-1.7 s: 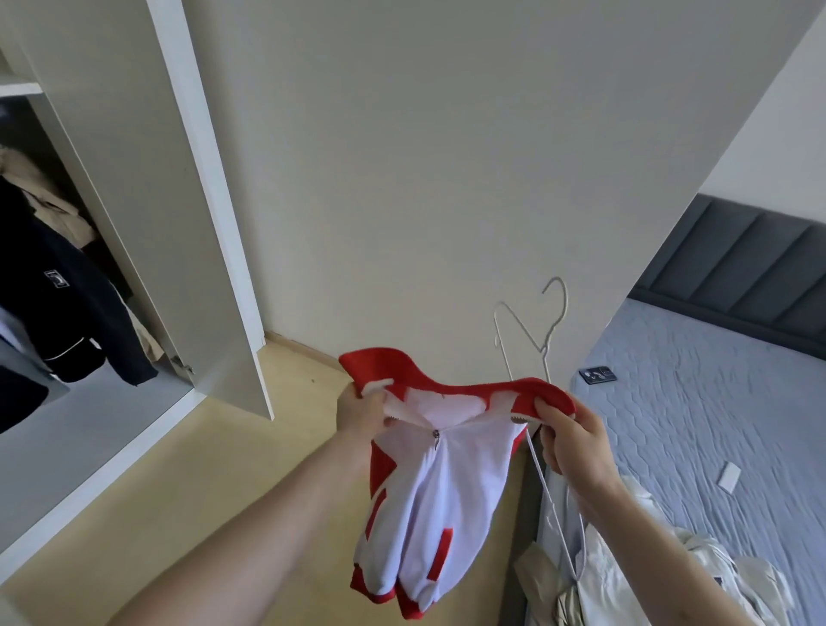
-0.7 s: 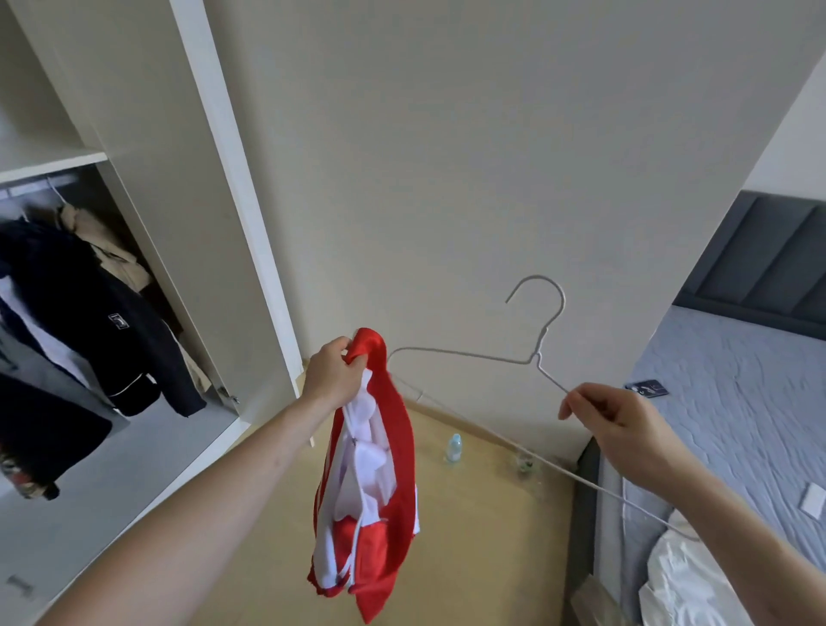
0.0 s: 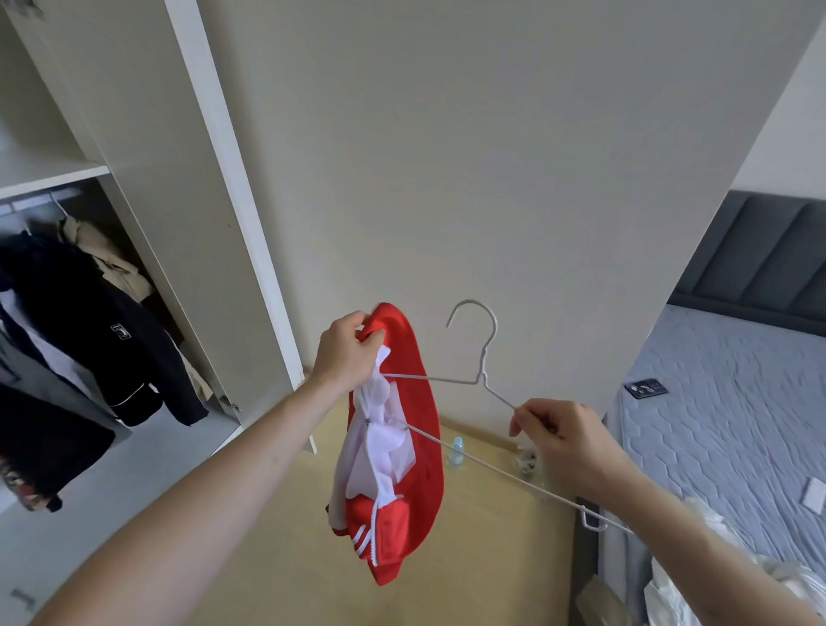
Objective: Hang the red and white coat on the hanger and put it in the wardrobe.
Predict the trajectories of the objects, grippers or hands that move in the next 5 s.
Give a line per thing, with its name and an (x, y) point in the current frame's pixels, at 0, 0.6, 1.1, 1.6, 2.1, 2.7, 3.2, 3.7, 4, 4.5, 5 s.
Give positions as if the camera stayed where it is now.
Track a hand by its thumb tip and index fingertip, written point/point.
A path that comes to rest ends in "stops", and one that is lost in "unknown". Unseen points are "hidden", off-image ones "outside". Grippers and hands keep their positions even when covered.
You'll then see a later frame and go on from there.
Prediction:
red and white zip jacket: (386, 445) (430, 460) (420, 427) (398, 404) (390, 419) (404, 421) (421, 412) (443, 432) (455, 433) (478, 416) (491, 428)
white wire hanger: (480, 390) (483, 370) (500, 365) (492, 299) (501, 284) (431, 290) (437, 288) (462, 314) (479, 304) (484, 275) (506, 281)
left hand: (376, 329)/(374, 339) (461, 354)/(448, 363) (457, 335)/(453, 335) (440, 271)/(440, 273) (442, 264)/(438, 267) (377, 285)/(366, 293) (383, 290)/(370, 309) (420, 323)/(389, 340) (436, 325)/(395, 340) (444, 309)/(405, 333) (464, 317)/(424, 343)
right hand: (521, 412)/(519, 439) (502, 394)/(521, 437) (522, 396)/(532, 435) (594, 435)/(571, 443) (490, 398)/(483, 428) (569, 385)/(573, 389) (606, 341)/(612, 358) (545, 290)/(525, 290) (514, 328)/(503, 335) (500, 418)/(511, 401) (490, 399)/(490, 417)

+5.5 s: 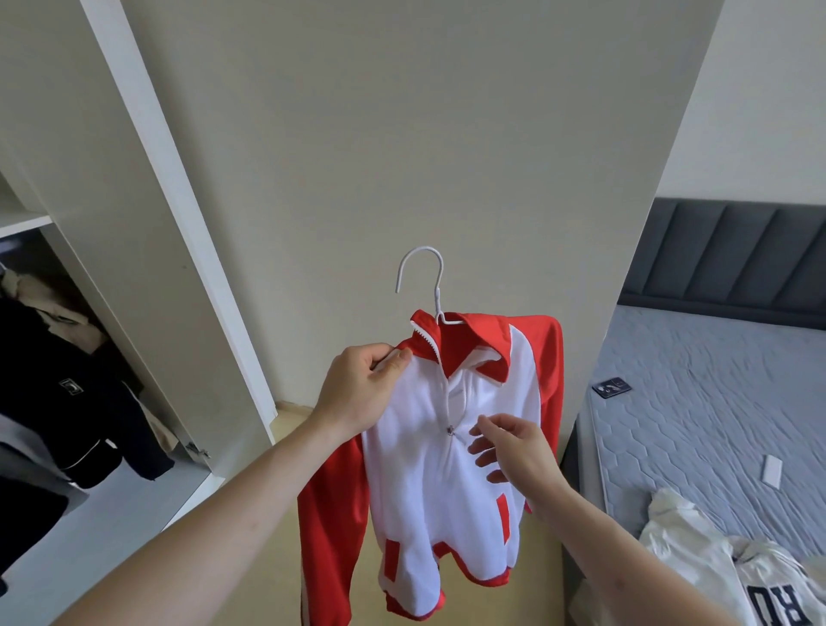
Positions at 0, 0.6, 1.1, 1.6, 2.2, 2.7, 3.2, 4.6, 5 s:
red and white zip jacket: (441, 458) (433, 439) (429, 452) (416, 450) (410, 455) (424, 468) (398, 479) (93, 383) outside
white wire hanger: (440, 318) (433, 304) (421, 314) (418, 320) (427, 316) (455, 325) (441, 347) (0, 342) outside
left hand: (405, 349)/(370, 377) (402, 343)/(366, 373) (388, 348)/(360, 379) (385, 351)/(360, 382) (431, 428)/(405, 396) (418, 399)/(414, 407) (393, 430)/(384, 438) outside outside
right hand: (480, 418)/(471, 436) (437, 419)/(443, 428) (456, 419)/(451, 429) (462, 366)/(454, 380) (436, 365)/(431, 376) (454, 359)/(450, 356) (440, 373)/(432, 378) (127, 365)/(120, 373) outside

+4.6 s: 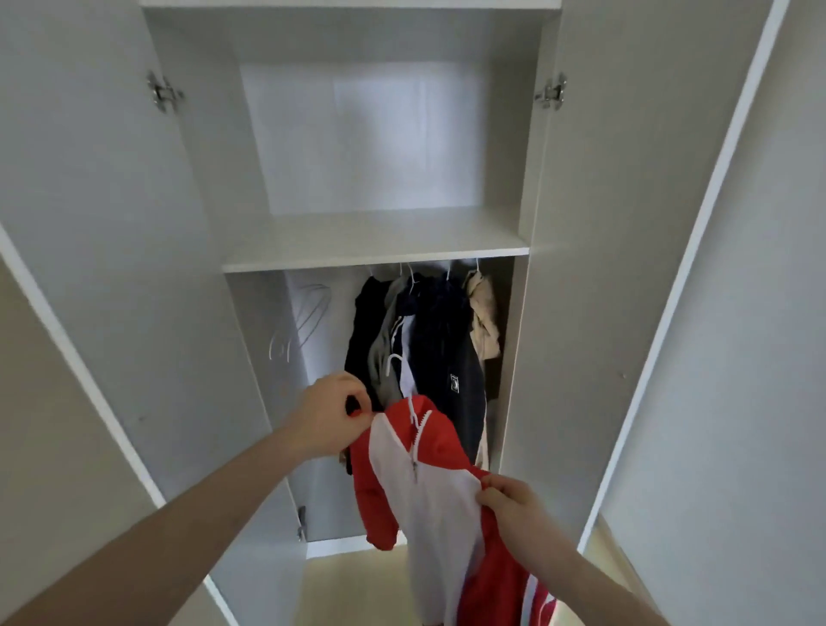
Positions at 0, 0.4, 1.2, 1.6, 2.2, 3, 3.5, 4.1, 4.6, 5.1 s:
red and white zip jacket: (439, 510) (367, 426) (345, 381) (337, 366) (330, 365) (349, 360) (348, 357) (335, 354) stops
white wire hanger: (410, 400) (341, 334) (332, 294) (329, 282) (330, 283) (332, 285) (333, 282) hidden hidden hidden
left hand: (370, 416)/(370, 416) (281, 316)/(286, 300) (276, 262)/(277, 252) (287, 255)/(284, 250) (288, 255)/(286, 250) (287, 255)/(285, 249) (283, 256)/(282, 250) (301, 334)/(296, 322) (304, 332)/(298, 328) (323, 335)/(326, 333)
right hand: (481, 500)/(468, 516) (377, 396)/(365, 399) unknown

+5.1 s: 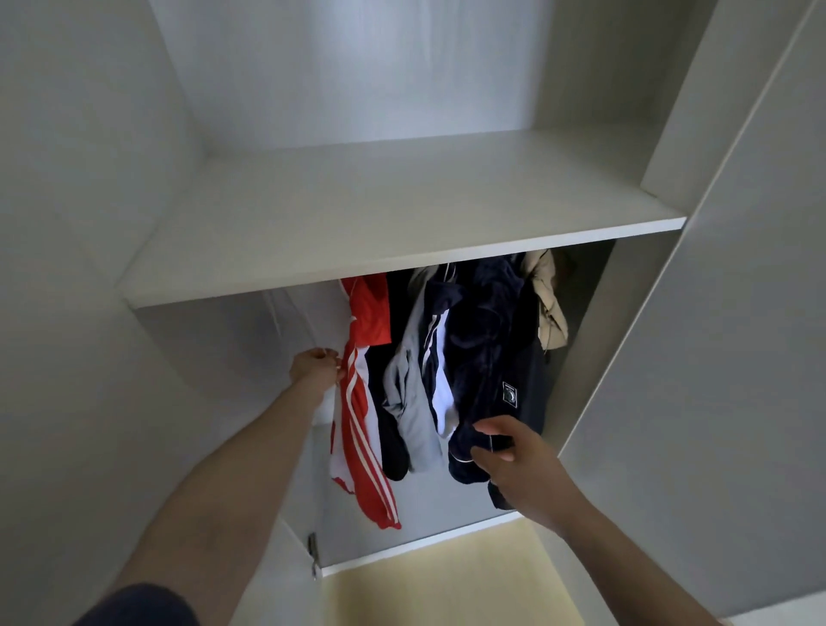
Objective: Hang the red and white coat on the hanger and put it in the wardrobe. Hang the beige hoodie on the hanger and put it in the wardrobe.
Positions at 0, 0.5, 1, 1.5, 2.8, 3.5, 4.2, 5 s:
white wire hanger: (316, 329) (304, 345) outside outside hidden hidden hidden hidden
left hand: (335, 368)/(338, 361) (327, 385)/(329, 381) (428, 582)/(431, 617) outside unknown
right hand: (475, 449)/(476, 428) (552, 584)/(550, 557) outside outside unknown

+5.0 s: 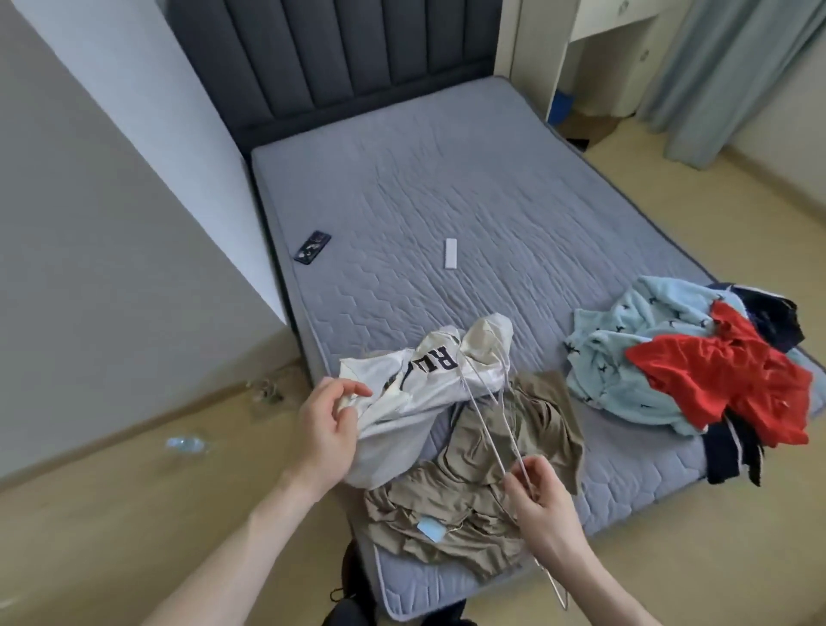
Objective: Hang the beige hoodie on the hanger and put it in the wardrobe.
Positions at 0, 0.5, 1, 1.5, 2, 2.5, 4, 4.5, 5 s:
white wire hanger: (507, 445) (450, 332) outside hidden hidden (217, 352) outside outside outside
beige hoodie with RUN lettering: (410, 394) (277, 446) outside (114, 539) (230, 497) (269, 498) outside outside (161, 586)
left hand: (347, 406)/(371, 393) outside unknown
right hand: (506, 478)/(511, 483) (432, 383)/(448, 386) outside outside outside (261, 425)/(273, 451) outside outside outside

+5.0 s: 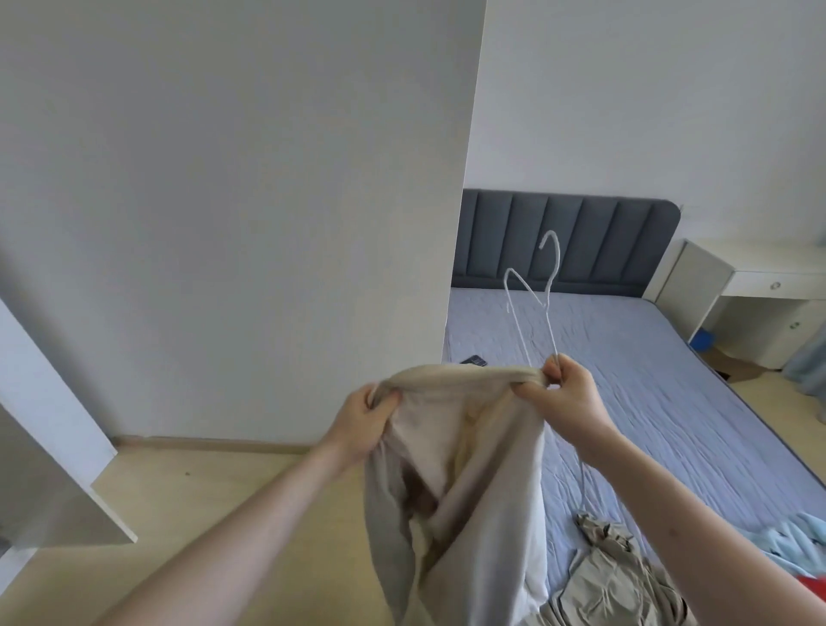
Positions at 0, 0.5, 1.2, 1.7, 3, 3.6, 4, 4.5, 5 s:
white wire hanger: (545, 336) (540, 369) (519, 356) (484, 388) (463, 365) (457, 331) (440, 302) (411, 298) (410, 213)
beige hoodie with RUN lettering: (458, 497) (400, 480) (362, 444) (346, 436) (358, 437) (355, 430) (360, 422) (390, 405) (409, 368)
left hand: (398, 390)/(395, 410) (432, 301)/(416, 316) (352, 275)/(338, 291) (359, 275)/(347, 291) (387, 328)/(379, 315) (367, 277)/(336, 288) (351, 254)/(318, 269) (324, 268)/(298, 283) (336, 230)/(329, 255)
right hand: (518, 386)/(559, 381) (533, 389)/(531, 415) (567, 375)/(551, 404) (527, 407)/(522, 437) (475, 377)/(503, 429) (481, 465)/(464, 435) (458, 438)/(464, 456) (556, 270)/(548, 286) (447, 294)/(460, 319)

